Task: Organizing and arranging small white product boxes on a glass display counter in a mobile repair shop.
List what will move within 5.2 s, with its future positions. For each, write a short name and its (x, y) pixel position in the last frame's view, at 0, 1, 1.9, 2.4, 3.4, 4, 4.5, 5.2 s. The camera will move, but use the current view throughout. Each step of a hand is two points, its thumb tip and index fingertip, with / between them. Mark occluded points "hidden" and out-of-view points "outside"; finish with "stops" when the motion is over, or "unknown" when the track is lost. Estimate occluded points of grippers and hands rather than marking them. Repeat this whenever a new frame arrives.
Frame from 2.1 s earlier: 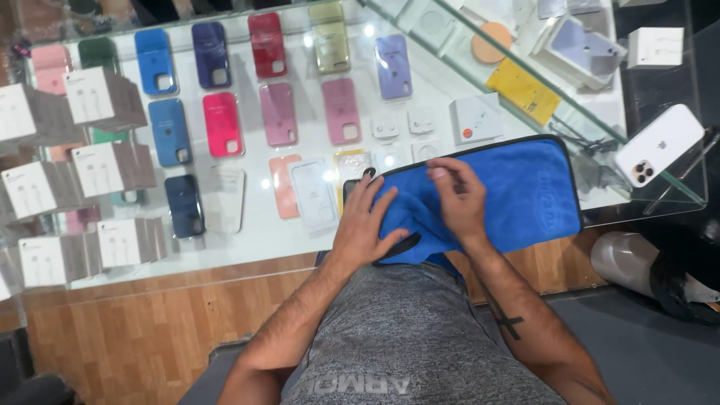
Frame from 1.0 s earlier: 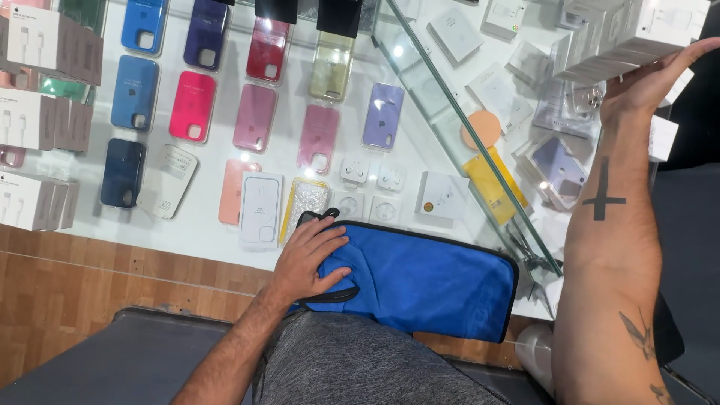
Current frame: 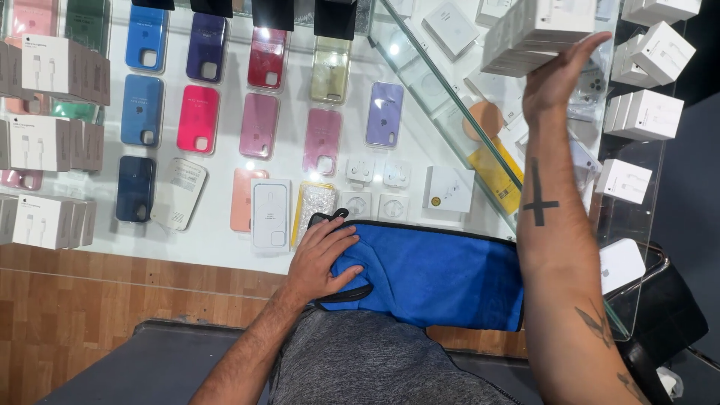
tall stack of white charger boxes: (540, 34) (479, 47) stops
tall stack of white charger boxes: hidden hidden outside (571, 37) (542, 66) stops
short stack of white cable boxes: (645, 115) (645, 115) (645, 115) (645, 115) (645, 115) (626, 123) (529, 142) (438, 139)
left hand: (362, 267)/(358, 238) (366, 266)/(362, 238) (371, 262)/(366, 235) (364, 267)/(360, 240) (363, 271)/(360, 244) (364, 270)/(361, 245) (363, 271)/(360, 246) (353, 280)/(352, 253)
right hand: (607, 44)/(562, 13) (554, 44)/(612, 30) (551, 10)/(636, 5) (511, 67)/(588, 60) (672, 101)/(718, 101) (631, 110)/(642, 103) (530, 128)/(542, 120) (453, 131)/(457, 141)

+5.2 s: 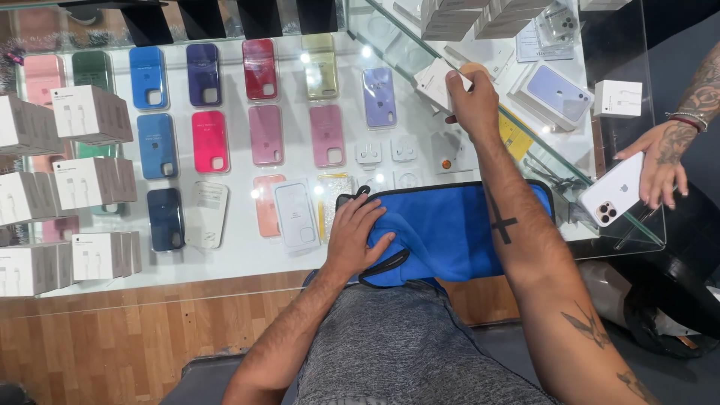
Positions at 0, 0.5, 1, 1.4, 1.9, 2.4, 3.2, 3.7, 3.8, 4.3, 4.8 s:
short stack of white cable boxes: outside outside outside outside outside (568, 33) (481, 110) stops
small white cable box: (619, 98) (619, 98) (619, 98) (619, 98) (619, 98) (619, 98) (619, 98) (602, 102) (583, 111) (514, 147) (521, 145)
left hand: (393, 233)/(385, 209) (393, 236)/(386, 212) (401, 231)/(392, 207) (403, 221)/(397, 199) (403, 222)/(396, 201) (403, 220)/(396, 199) (405, 224)/(397, 203) (406, 225)/(399, 204) (407, 223)/(400, 203) (405, 223)/(395, 203) (403, 229)/(393, 209)
right hand: (452, 72)/(457, 85) (453, 74)/(455, 83) (512, 78)/(511, 79) outside outside (584, 11)/(582, 22) (534, 87)/(533, 91) (626, 92)/(624, 84) (602, 101)/(605, 102) (535, 136)/(544, 135) (466, 124)/(499, 93)

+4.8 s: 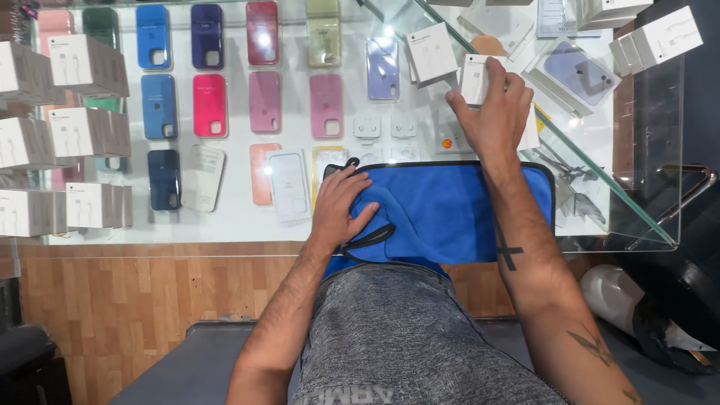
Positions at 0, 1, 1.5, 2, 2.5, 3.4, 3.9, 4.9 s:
blue and grey microfiber cloth: (441, 214) (453, 210) (456, 206) (449, 209) (440, 202) (440, 205) (441, 209) (449, 209)
small white cable box: (478, 78) (280, 169) (284, 170) (318, 171) (307, 159) (295, 163) (301, 199) (300, 208)
left hand: (380, 203)/(372, 182) (251, 166)/(268, 145) (257, 165)/(280, 147) (301, 164)/(322, 141) (275, 162)/(326, 139) (257, 176)/(318, 137) (267, 185)/(322, 178) (276, 197)/(325, 195)
right hand: (457, 96)/(494, 61) (317, 191)/(337, 181) (365, 167)/(360, 168) (327, 182)/(325, 162) (302, 190)/(289, 167) (292, 205)/(286, 185) (297, 200)/(288, 177) (318, 194)/(323, 182)

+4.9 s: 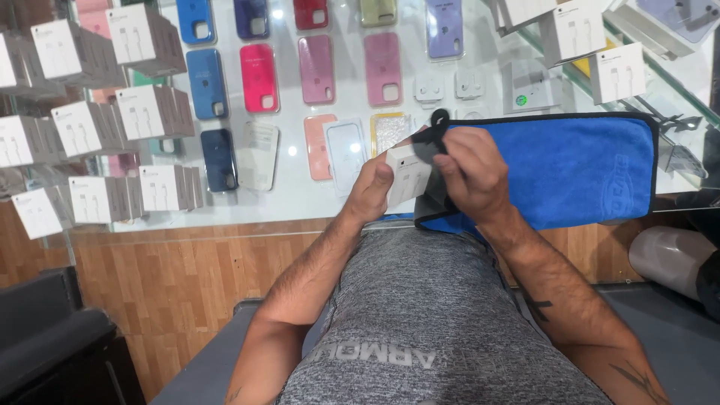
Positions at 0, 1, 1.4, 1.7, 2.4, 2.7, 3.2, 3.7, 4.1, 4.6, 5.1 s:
blue and grey microfiber cloth: (540, 171) (533, 178) (528, 180) (532, 178) (516, 180) (511, 185) (504, 185) (522, 170) (546, 166) (533, 170) (533, 170)
small white cable box: (616, 73) (616, 73) (616, 73) (616, 73) (616, 73) (616, 73) (616, 73) (616, 73) (616, 73) (635, 74) (450, 135)
small white cable box: (407, 174) (383, 137) (407, 131) (404, 137) (405, 155) (382, 156) (264, 174) (254, 173) stops
left hand: (387, 162)/(429, 159) (376, 143)/(392, 110) (418, 142)/(400, 100) (378, 135)/(378, 94) (378, 143)/(432, 111) (358, 138)/(367, 129) (256, 164)/(232, 157) (275, 183)/(233, 164) (295, 168)/(250, 153) (388, 159)/(392, 153) (429, 157)/(420, 117)
right hand: (435, 156)/(435, 144) (448, 163)/(437, 164) (439, 169)/(437, 178) (488, 138)/(480, 141) (424, 164)/(421, 157) (450, 137)/(457, 135) (458, 134)/(461, 133) (458, 137)/(463, 131) (511, 131)/(512, 126) (610, 100)/(681, 65) (449, 171)/(498, 116)

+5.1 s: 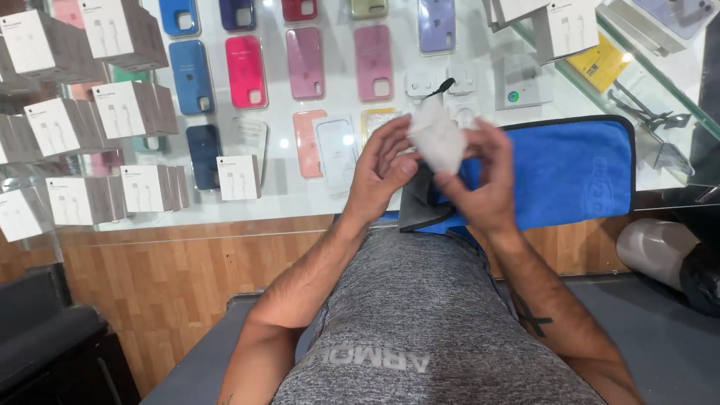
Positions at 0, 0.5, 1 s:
blue and grey microfiber cloth: (520, 174) (514, 174) (506, 183)
small white cable box: (438, 137) (377, 149) (387, 148)
left hand: (416, 161)/(407, 119) (350, 149)/(362, 119) (368, 149)/(377, 121)
right hand: (436, 174)/(485, 119) (436, 120)/(446, 118) (400, 169)/(404, 161)

